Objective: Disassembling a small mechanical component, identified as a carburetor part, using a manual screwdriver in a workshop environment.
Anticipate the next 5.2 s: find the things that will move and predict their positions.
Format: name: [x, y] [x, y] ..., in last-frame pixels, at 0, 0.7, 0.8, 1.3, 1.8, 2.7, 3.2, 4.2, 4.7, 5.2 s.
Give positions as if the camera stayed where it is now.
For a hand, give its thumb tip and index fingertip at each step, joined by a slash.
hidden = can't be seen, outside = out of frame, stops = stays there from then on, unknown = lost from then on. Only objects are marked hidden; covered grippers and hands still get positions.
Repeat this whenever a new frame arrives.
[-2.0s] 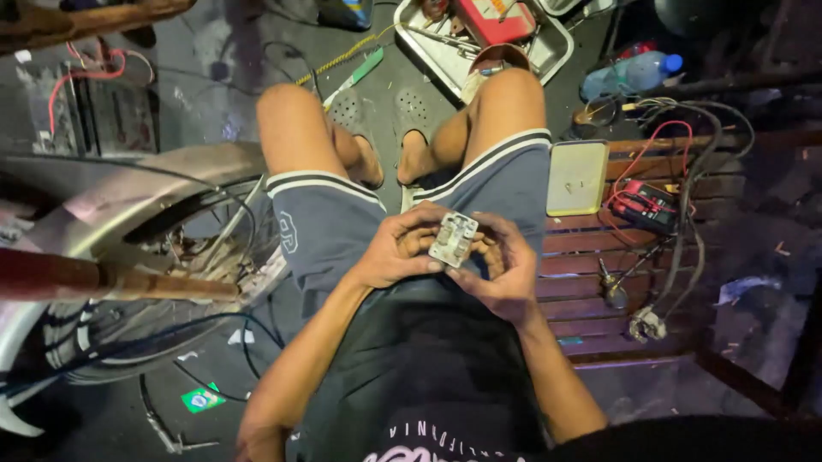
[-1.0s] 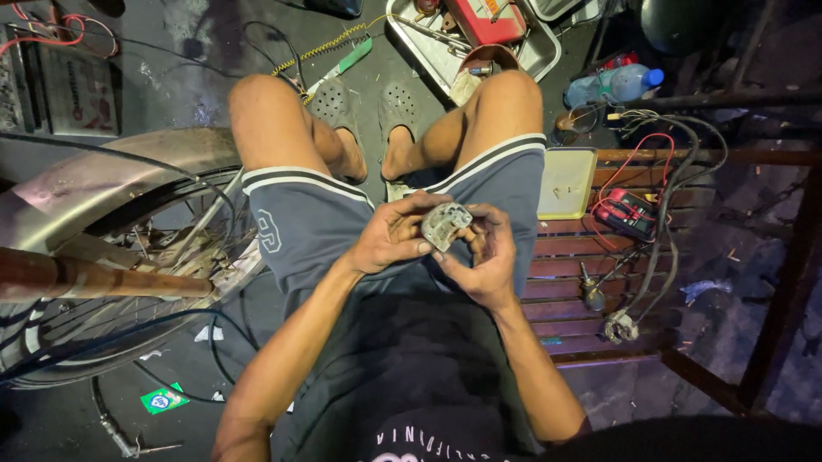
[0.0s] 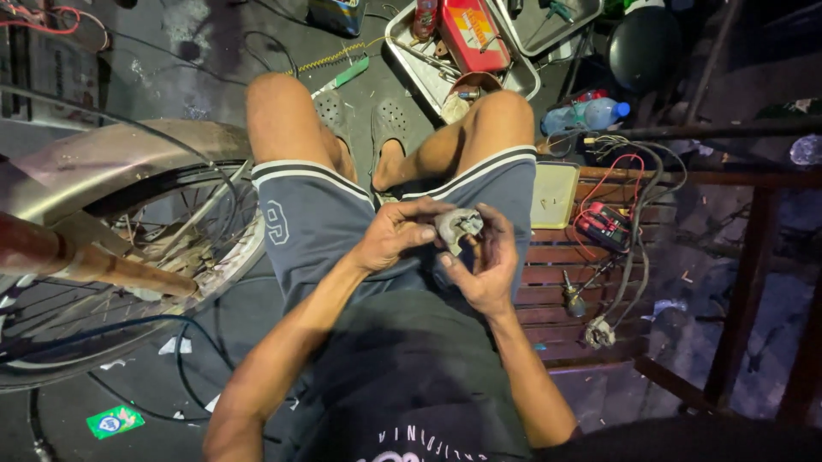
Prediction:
grey metal housing: [457, 228] [459, 225] [460, 225] [457, 219] [461, 220] [449, 211] [407, 187] [492, 65] [506, 174] [528, 188]
stubby black and yellow screwdriver: [574, 298] [574, 298] [574, 298] [574, 298] [574, 298] [574, 298] [581, 306] [665, 329] [668, 337] [704, 399]
left hand: [438, 229]/[454, 203] [446, 228]/[456, 206] [447, 227]/[457, 207] [442, 217]/[456, 197] [439, 207]/[461, 201] [437, 199]/[443, 196] [383, 176]/[407, 166] [474, 30]/[500, 32] [509, 151]/[521, 159] [527, 169]/[538, 175]
right hand: [439, 256]/[481, 211] [441, 249]/[472, 204] [441, 250]/[472, 203] [442, 249]/[477, 209] [438, 239]/[485, 216] [448, 252]/[489, 221] [579, 307]/[590, 297] [664, 336]/[681, 323] [674, 349]/[680, 337] [639, 342]/[647, 327]

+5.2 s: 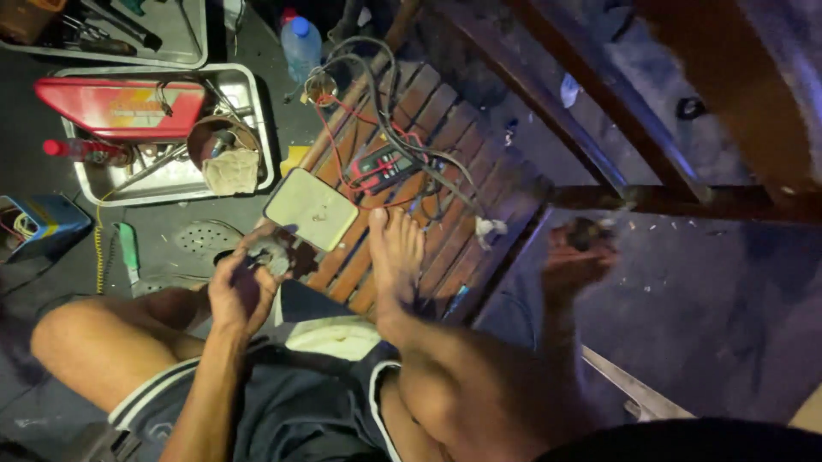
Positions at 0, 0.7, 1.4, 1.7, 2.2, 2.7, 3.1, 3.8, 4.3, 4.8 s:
grey metal housing: [267, 258] [294, 269] [268, 290] [284, 282] [291, 277] [312, 281] [303, 277] [303, 274] stops
stubby black and yellow screwdriver: [582, 235] [435, 281] [514, 235] [390, 217] [327, 218] [363, 259] [359, 268] [350, 270] [343, 265] [358, 267]
pale yellow tin lid: [311, 209] [311, 209] [311, 209] [311, 209] [306, 226] [317, 244] stops
left hand: [238, 259]/[267, 232] [272, 274]/[288, 283] [243, 276]/[264, 271] [262, 277]/[278, 250] [269, 283]/[287, 250] [315, 288]/[319, 260] [326, 274]/[314, 254] [324, 268]/[317, 256] [323, 265]/[317, 253] [323, 262]/[315, 249]
right hand: [490, 249]/[485, 227] [426, 284]/[429, 266] [476, 233]/[485, 210] [375, 228]/[380, 213] [330, 223]/[321, 205] [353, 275]/[344, 244] [341, 277]/[338, 263] [347, 268]/[341, 263] [340, 275]/[331, 262] [346, 250]/[355, 266]

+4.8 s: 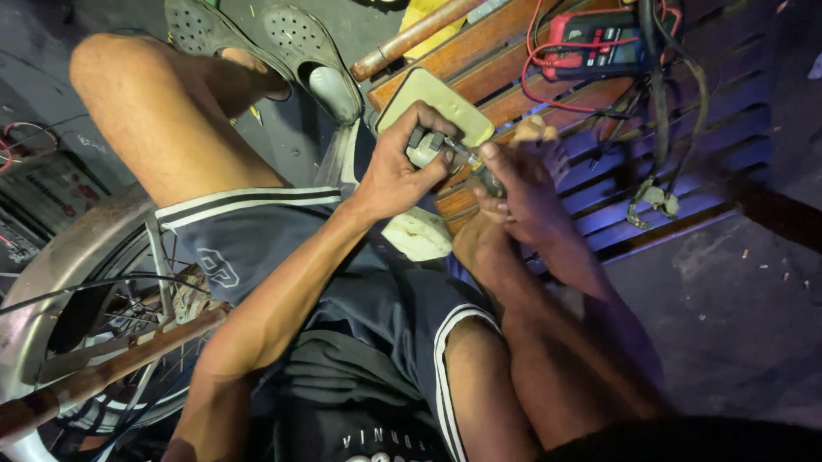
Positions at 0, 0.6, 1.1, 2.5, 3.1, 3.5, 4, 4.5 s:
right hand: [483, 144]/[477, 167] [489, 156]/[493, 118] [463, 174]/[459, 143] [474, 160]/[487, 151] [480, 159]/[474, 134] [450, 176]/[471, 154] [461, 174]/[488, 130] [485, 157]/[474, 123]

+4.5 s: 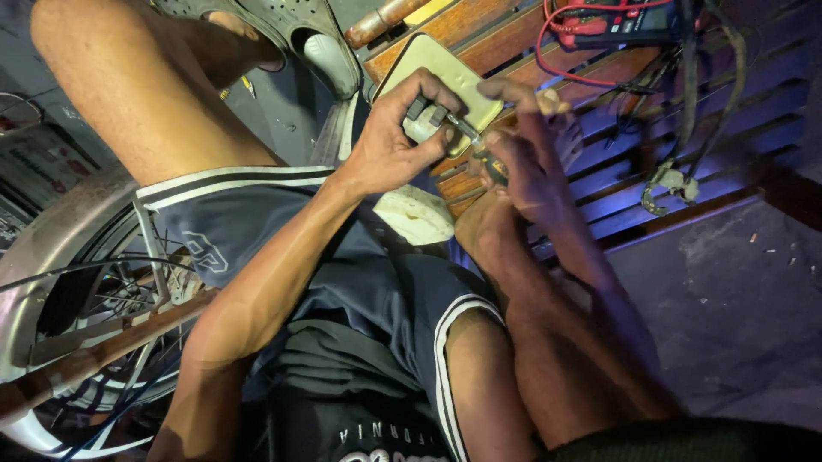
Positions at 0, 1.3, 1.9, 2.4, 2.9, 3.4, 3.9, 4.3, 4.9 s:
grey metal housing: [424, 121] [422, 111] [423, 113] [429, 113] [437, 111] [433, 106] [436, 107] [435, 105] [425, 103]
stubby black and yellow screwdriver: [488, 157] [507, 135] [500, 134] [482, 128] [484, 123] [484, 122] [498, 129] [502, 123] [505, 113]
left hand: [452, 126]/[454, 110] [450, 114]/[444, 98] [449, 117]/[445, 100] [454, 119]/[448, 101] [448, 118]/[459, 102] [441, 111]/[457, 95] [444, 114]/[459, 96] [444, 112]/[460, 95] [412, 76]/[427, 71]
right hand: [494, 133]/[483, 94] [475, 126]/[533, 64] [470, 138]/[526, 71] [470, 138]/[470, 113] [472, 123]/[474, 112] [470, 118]/[474, 112] [458, 112]/[461, 101] [465, 104]/[471, 100] [481, 92]/[484, 78]

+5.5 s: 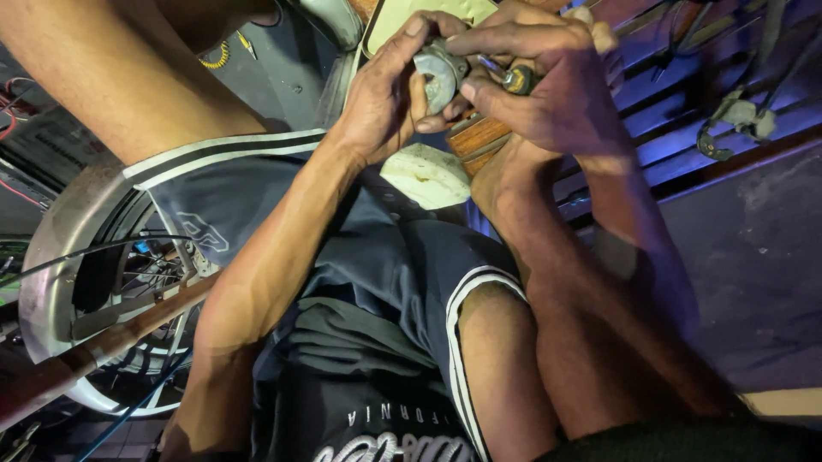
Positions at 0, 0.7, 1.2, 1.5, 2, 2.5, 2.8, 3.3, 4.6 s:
stubby black and yellow screwdriver: [514, 78] [507, 93] [505, 99] [506, 104] [505, 103] [507, 99] [506, 98] [505, 101] [515, 90]
left hand: [422, 19]/[459, 38] [430, 24]/[466, 49] [429, 23]/[466, 67] [437, 26]/[465, 67] [435, 25]/[473, 60] [437, 28]/[464, 64] [436, 31]/[460, 68] [439, 32]/[465, 67] [423, 32]/[461, 54]
right hand: [471, 85]/[447, 42] [462, 95]/[448, 58] [462, 101]/[453, 60] [471, 100]/[457, 61] [477, 99]/[456, 58] [473, 97]/[458, 59] [463, 97]/[457, 59] [474, 104]/[454, 59] [458, 82]/[468, 71]

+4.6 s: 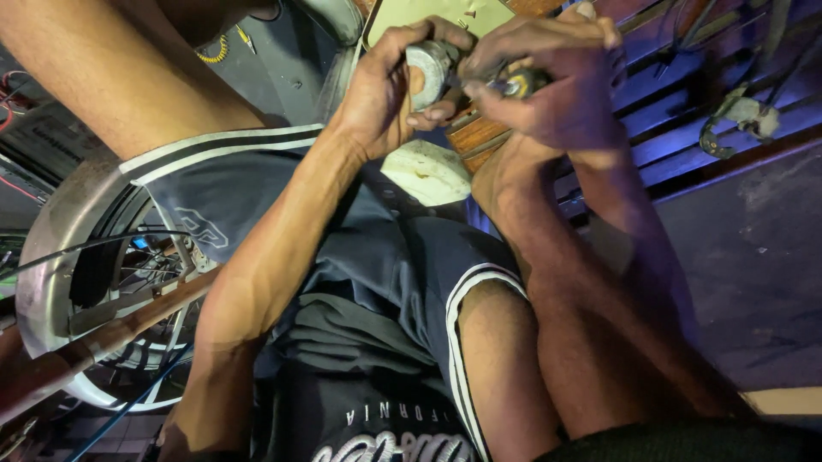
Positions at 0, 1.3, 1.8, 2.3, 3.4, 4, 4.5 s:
grey metal housing: [429, 72] [427, 66] [430, 69] [434, 66] [409, 63] [448, 58] [465, 55]
stubby black and yellow screwdriver: [518, 85] [485, 93] [489, 96] [530, 76] [515, 66] [504, 80] [520, 75]
left hand: [425, 25]/[463, 47] [411, 8]/[438, 36] [416, 14]/[450, 13] [414, 7]/[470, 44] [383, 5]/[444, 35] [420, 3]/[456, 17] [391, 1]/[455, 2]
right hand: [460, 77]/[470, 66] [426, 84]/[427, 46] [431, 83]/[436, 63] [477, 66]/[489, 34] [460, 62]/[471, 14] [433, 91]/[455, 14] [459, 91]/[462, 7]

